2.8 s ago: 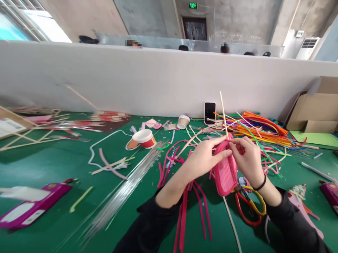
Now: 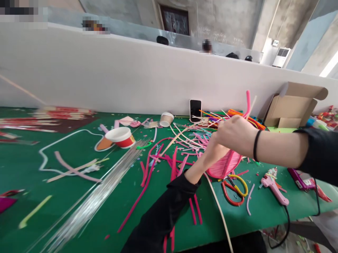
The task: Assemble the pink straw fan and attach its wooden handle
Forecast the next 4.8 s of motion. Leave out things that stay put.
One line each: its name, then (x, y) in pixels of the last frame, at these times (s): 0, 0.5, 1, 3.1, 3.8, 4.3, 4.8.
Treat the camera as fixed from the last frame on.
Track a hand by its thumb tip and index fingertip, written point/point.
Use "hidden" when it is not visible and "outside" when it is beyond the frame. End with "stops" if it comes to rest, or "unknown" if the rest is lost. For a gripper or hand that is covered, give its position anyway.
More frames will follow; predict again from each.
pink woven fan with wooden stick handle: (224, 162) (221, 158) (223, 158) (224, 168) (233, 165) (239, 171) (229, 167)
left hand: (235, 140)/(232, 142) (223, 138)/(224, 132) (227, 139)/(227, 136) (238, 145)/(239, 144) (245, 152)/(239, 150) (236, 170)/(235, 165) (233, 149)/(232, 146)
right hand: (214, 135)/(221, 142) (232, 149)/(228, 149) (235, 147)/(231, 151) (231, 156)/(234, 162) (250, 151)/(251, 157) (238, 161)/(242, 165) (232, 155)/(235, 161)

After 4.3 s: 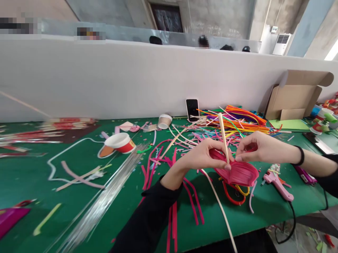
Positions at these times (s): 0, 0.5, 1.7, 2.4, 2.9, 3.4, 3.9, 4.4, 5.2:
pink woven fan with wooden stick handle: (236, 171) (225, 167) (231, 164) (240, 168) (253, 181) (239, 164) (233, 165) stops
left hand: (233, 170)/(231, 164) (228, 148)/(229, 144) (229, 149)/(232, 146) (237, 158)/(228, 152) (250, 175)/(239, 166) (235, 152)/(226, 147) (238, 150)/(238, 143) (233, 149)/(237, 143) (236, 148)/(236, 147)
right hand: (234, 161)/(239, 164) (228, 154)/(232, 160) (238, 142)/(241, 144) (232, 153)/(233, 147) (224, 160)/(246, 149) unknown

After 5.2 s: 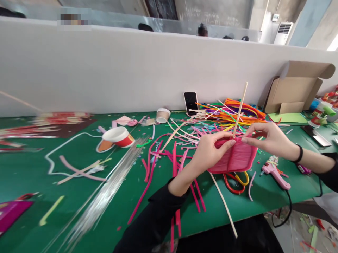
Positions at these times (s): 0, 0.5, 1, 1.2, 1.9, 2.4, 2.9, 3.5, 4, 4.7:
pink woven fan with wooden stick handle: (233, 156) (233, 159) (221, 167) (213, 169) (202, 159) (203, 159) (203, 159) (205, 159) (214, 155) (212, 157)
left hand: (235, 140)/(235, 139) (233, 145)/(233, 138) (216, 149)/(215, 140) (215, 158)/(211, 137) (206, 136)/(208, 138) (209, 139)/(211, 140) (210, 143)/(210, 141) (209, 152)/(213, 139) (218, 154)/(223, 144) (213, 149)/(218, 141)
right hand: (240, 139)/(244, 141) (233, 140)/(235, 140) (217, 146)/(221, 150) (213, 147)/(215, 152) (212, 143)/(210, 146) (214, 138)/(216, 140) (214, 149)/(216, 155) (215, 152)/(214, 161) (220, 161)/(218, 169) (218, 162)/(218, 171)

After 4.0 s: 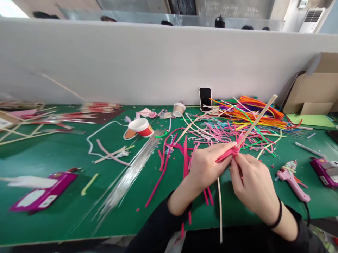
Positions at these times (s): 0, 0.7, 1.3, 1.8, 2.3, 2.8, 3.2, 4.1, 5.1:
pink woven fan with wooden stick handle: (228, 154) (225, 156) (225, 155) (221, 156) (222, 155) (207, 154) (205, 151) (207, 150) (215, 151)
left hand: (232, 153)/(238, 144) (227, 148)/(233, 140) (232, 149)/(232, 145) (231, 150)/(230, 145) (224, 148)/(224, 144) (211, 143)/(209, 129) (200, 139)/(208, 132) (206, 139)/(212, 132) (217, 138)/(219, 137)
right hand: (234, 161)/(231, 169) (232, 162)/(231, 172) (239, 149)/(242, 155) (236, 142)/(237, 144) (228, 140)/(230, 141) (207, 139)/(216, 144) (207, 140)/(216, 145) (209, 136)/(216, 144) (222, 137)/(227, 138)

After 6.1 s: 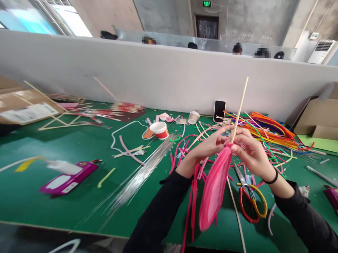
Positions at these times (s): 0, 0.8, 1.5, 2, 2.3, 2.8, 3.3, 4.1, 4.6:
pink woven fan with wooden stick handle: (215, 186) (225, 167) (230, 171) (236, 177) (236, 178) (231, 175) (230, 177) (226, 175) (225, 177)
left hand: (232, 142)/(234, 127) (238, 146)/(236, 145) (236, 144)/(237, 139) (239, 149)/(238, 145) (238, 151)/(237, 150) (236, 149)/(235, 146) (237, 151)/(235, 148) (239, 158)/(237, 154) (239, 160)/(237, 155)
right hand: (229, 146)/(225, 148) (236, 141)/(236, 142) (247, 146)/(240, 147) (246, 147)/(242, 149) (245, 149)/(241, 150) (245, 149)/(241, 151) (244, 150)/(240, 151) (239, 154)/(241, 152) (238, 156)/(239, 156)

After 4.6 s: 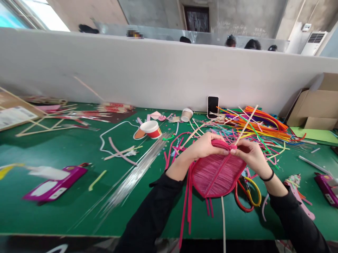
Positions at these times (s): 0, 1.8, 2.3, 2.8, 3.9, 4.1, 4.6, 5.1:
pink woven fan with wooden stick handle: (218, 171) (184, 136) (185, 136) (184, 138) (207, 151) stops
long pink pipe cleaners: (190, 200) (190, 200) (190, 200) (190, 200) (252, 181) (243, 161) (258, 158) (257, 161)
left hand: (231, 154)/(229, 149) (161, 122)/(161, 119) (162, 124)/(166, 121) (172, 125)/(171, 120) (202, 138)/(203, 133) (205, 142)/(206, 136) (203, 137)/(205, 134) (205, 143)/(206, 136)

